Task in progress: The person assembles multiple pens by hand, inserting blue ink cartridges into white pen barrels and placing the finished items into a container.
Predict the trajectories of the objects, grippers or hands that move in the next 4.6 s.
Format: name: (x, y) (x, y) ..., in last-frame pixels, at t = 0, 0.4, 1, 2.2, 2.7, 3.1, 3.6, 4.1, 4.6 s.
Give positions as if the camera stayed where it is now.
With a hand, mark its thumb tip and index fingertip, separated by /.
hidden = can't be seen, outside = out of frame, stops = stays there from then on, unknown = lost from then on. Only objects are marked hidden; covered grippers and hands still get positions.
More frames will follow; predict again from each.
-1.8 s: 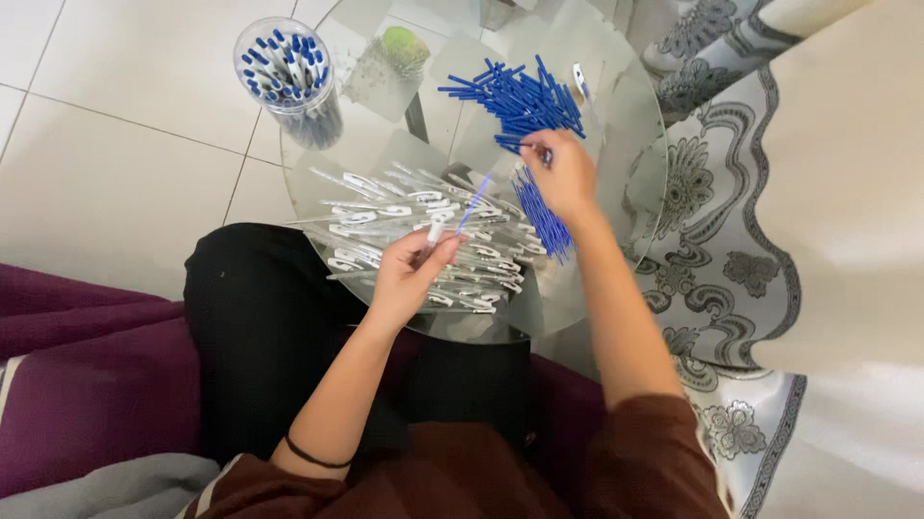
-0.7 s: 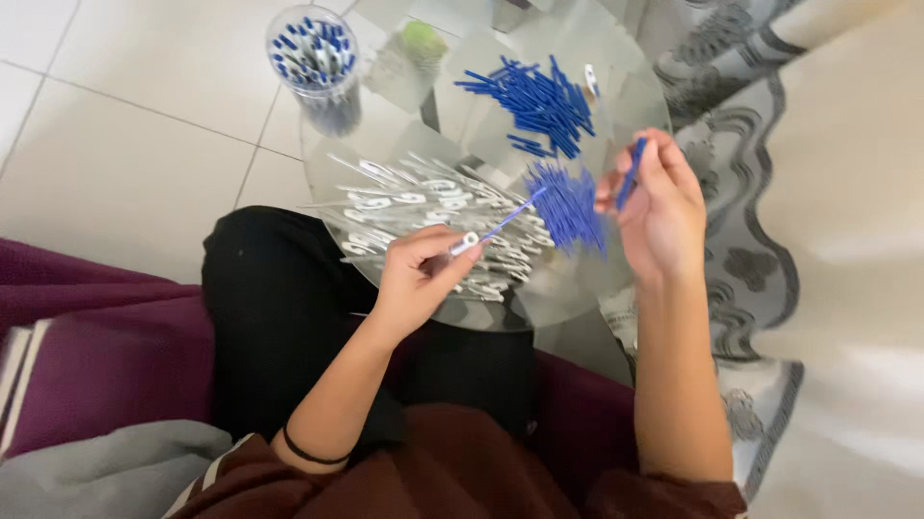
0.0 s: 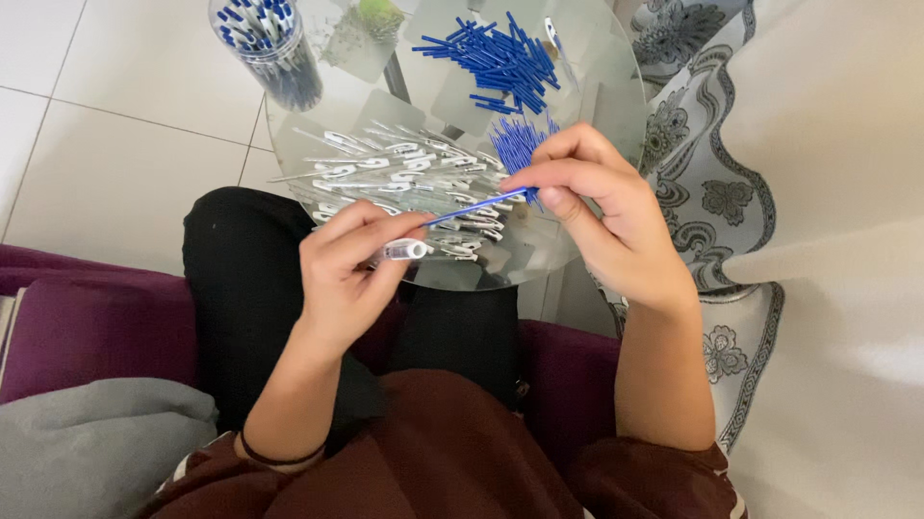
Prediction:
white and clear pen barrel: (393, 251) (407, 254) (408, 262) (381, 212) (384, 210) (373, 224) (367, 236) (383, 212) (384, 212)
thin blue ink refill: (466, 211) (470, 216) (470, 221) (480, 181) (496, 160) (464, 178) (444, 190) (474, 172) (478, 170)
dark blue pen plunger: (528, 190) (527, 202) (525, 209) (553, 122) (532, 141) (514, 150) (501, 156) (541, 134) (555, 131)
left hand: (416, 235)/(426, 217) (385, 234)/(426, 217) (380, 231)/(426, 221) (390, 215)/(414, 197) (396, 214)/(416, 203) (412, 220)/(402, 191) (414, 216)/(412, 204) (381, 210)/(399, 191) (395, 210)/(400, 195)
right hand: (543, 187)/(505, 182) (545, 195)/(508, 191) (547, 201)/(506, 200) (531, 133)/(527, 126) (541, 131)/(529, 129) (511, 147)/(498, 148) (489, 156)/(484, 156) (530, 135)/(520, 137) (539, 132)/(534, 131)

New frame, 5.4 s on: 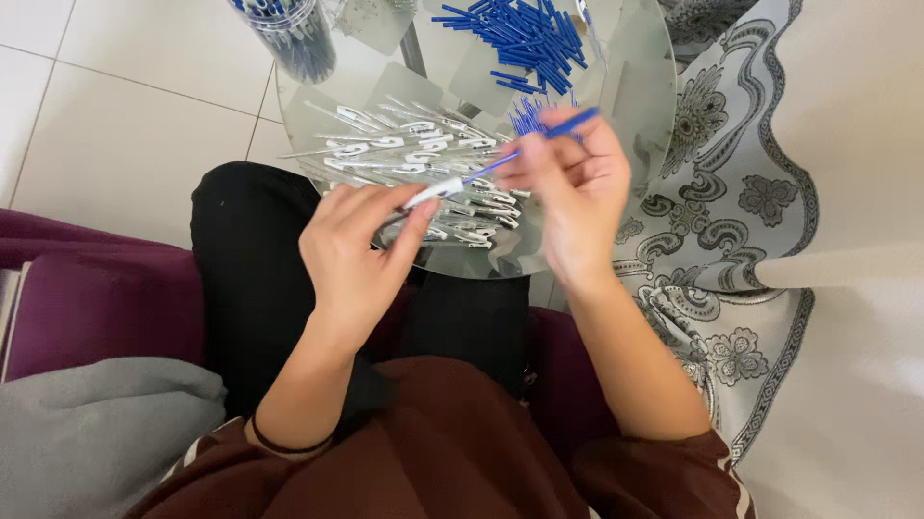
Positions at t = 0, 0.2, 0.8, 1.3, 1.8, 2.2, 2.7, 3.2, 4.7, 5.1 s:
white and clear pen barrel: (410, 205) (412, 209) (410, 209) (418, 215) (418, 214) (419, 220) (420, 221) (420, 219) (431, 235) (300, 181)
thin blue ink refill: (495, 164) (460, 184) (428, 201) hidden hidden hidden hidden hidden hidden hidden
dark blue pen plunger: (570, 123) (523, 147) (501, 165) hidden hidden hidden hidden hidden hidden hidden
left hand: (431, 203)/(425, 191) (437, 205)/(433, 191) (434, 206)/(434, 190) (441, 213)/(436, 193) (440, 213)/(429, 189) (439, 219)/(433, 196) (437, 221)/(431, 200) (442, 222)/(432, 197) (452, 236)/(447, 213) (320, 162)/(323, 150)
right hand: (530, 136)/(542, 117) (488, 161)/(491, 150) (479, 175)/(488, 150) (474, 172)/(464, 181) (470, 178)/(484, 177) (464, 193)/(480, 190) (473, 180)/(491, 198) (473, 178)/(488, 193) (476, 215)/(505, 229) (526, 167)/(511, 193)

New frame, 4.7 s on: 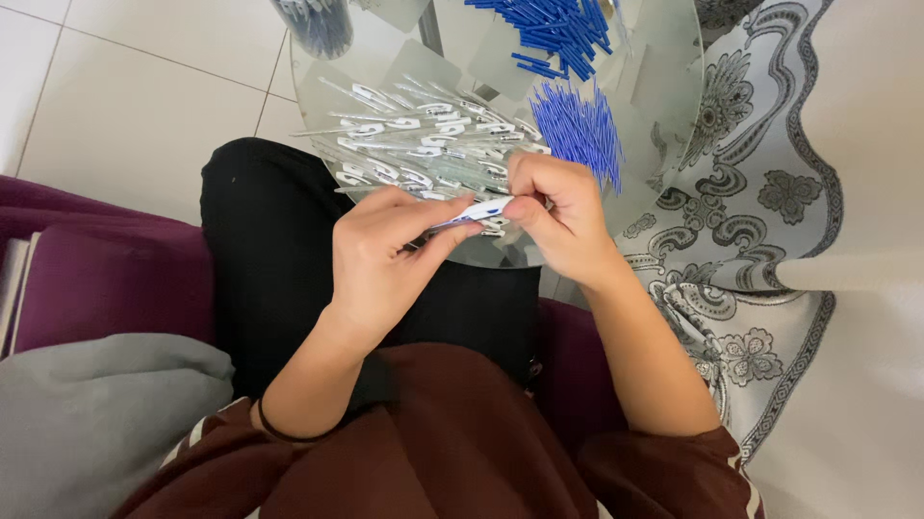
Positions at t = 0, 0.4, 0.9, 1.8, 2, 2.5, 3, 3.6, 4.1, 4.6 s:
white and clear pen barrel: (450, 221) (319, 160) outside hidden hidden hidden hidden hidden hidden hidden
white and clear pen barrel: hidden hidden hidden hidden hidden hidden (399, 84) (380, 80) (360, 64) (424, 74)
left hand: (473, 223)/(469, 198) (340, 140)/(344, 128) outside (346, 27)/outside (343, 11)/outside (376, 17)/(371, 10) (412, 105)/(412, 87) (385, 81)/(387, 82) (382, 69)/(368, 83) (452, 69)/(461, 56)
right hand: (499, 201)/(526, 218) (552, 154)/(535, 180) (530, 139)/(516, 175) outside outside (434, 95)/(443, 82) (444, 93)/(450, 92) outside (446, 35)/(452, 36) (496, 48)/(493, 43)

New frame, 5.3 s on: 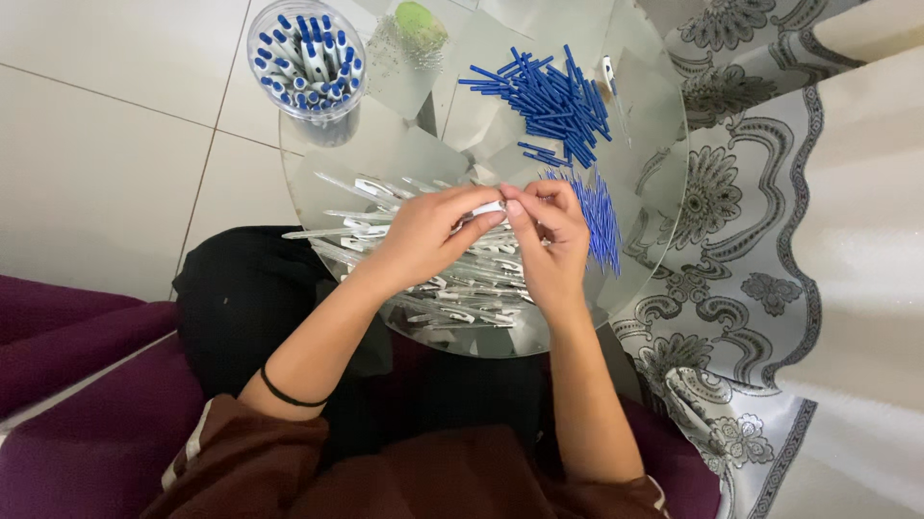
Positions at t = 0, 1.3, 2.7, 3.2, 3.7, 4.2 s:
white and clear pen barrel: (459, 221) (512, 308) (525, 354) (505, 331) (463, 315) (465, 337)
thin blue ink refill: hidden (591, 249) (630, 332) hidden hidden hidden
dark blue pen plunger: hidden hidden hidden hidden (529, 147) (533, 301)
left hand: (499, 218)/(511, 199) (512, 287)/(540, 277) (549, 353)/(574, 330) (528, 332)/(544, 306) (482, 317)/(498, 289) (518, 339)/(528, 325)
right hand: (512, 201)/(505, 185) (590, 245)/(592, 243) (698, 320)/(688, 326) (573, 202)/(569, 199) (530, 139)/(532, 145) (546, 297)/(528, 292)

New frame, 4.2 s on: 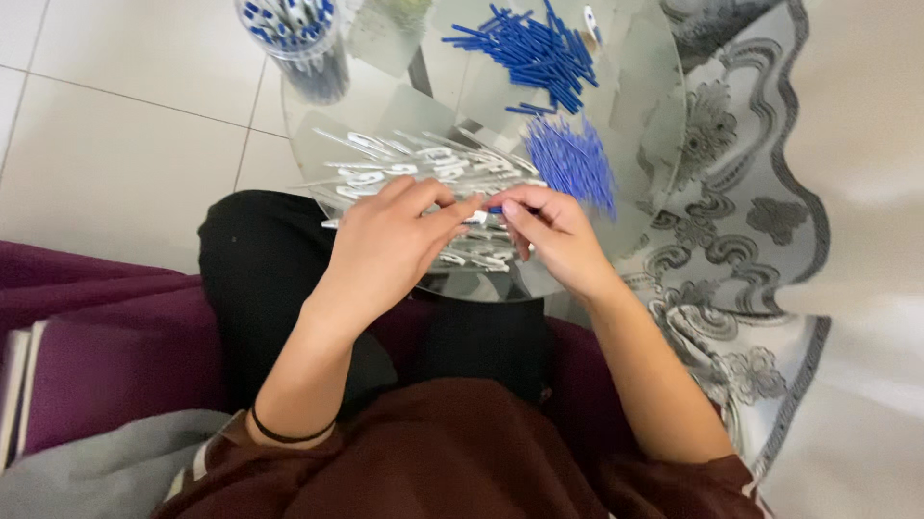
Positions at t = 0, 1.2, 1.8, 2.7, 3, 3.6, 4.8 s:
white and clear pen barrel: (411, 221) (425, 251) (435, 262) (449, 266) (479, 257) (301, 47) hidden
left hand: (462, 223)/(473, 211) (474, 247)/(490, 225) (480, 253)/(500, 243) (495, 256)/(510, 245) (513, 263)/(528, 231) outside (422, 147)/(420, 140)
right hand: (506, 204)/(490, 202) (512, 233)/(515, 235) (519, 256)/(528, 257) (540, 249)/(544, 272) (572, 221)/(557, 257) (635, 164)/(596, 202) (495, 144)/(499, 136)

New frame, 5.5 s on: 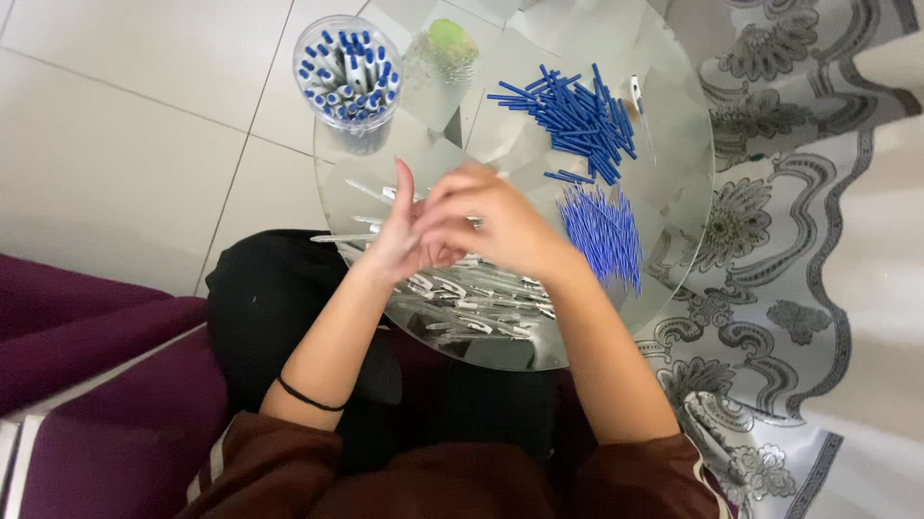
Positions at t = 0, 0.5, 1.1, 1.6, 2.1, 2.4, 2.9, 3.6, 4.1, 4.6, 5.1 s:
white and clear pen barrel: (429, 231) (417, 193) (428, 203) (432, 208) (427, 194) (435, 165) (462, 172) (478, 187) (479, 191) (483, 201) (484, 205)
small metal spring: hidden hidden hidden (486, 118) (465, 178) (497, 170) (518, 164) (531, 169) hidden hidden hidden
left hand: (402, 173)/(472, 202) (410, 163)/(421, 207) (435, 173)/(453, 197) (442, 177)/(454, 199) (463, 192)/(460, 194) (451, 162)/(441, 167) (491, 172)/(480, 164) (509, 187)/(497, 186) (515, 187)/(509, 197) (522, 201)/(516, 202) (528, 207)/(519, 206)
right hand: (424, 231)/(422, 228) (425, 112)/(425, 93) (447, 132)/(452, 127) (473, 114)/(470, 100) (469, 175)/(467, 168) (510, 161)/(507, 156) (532, 159)/(532, 152) (541, 164)/(542, 157) (573, 174)/(562, 156) (598, 209)/(602, 207) (595, 211)/(592, 209)

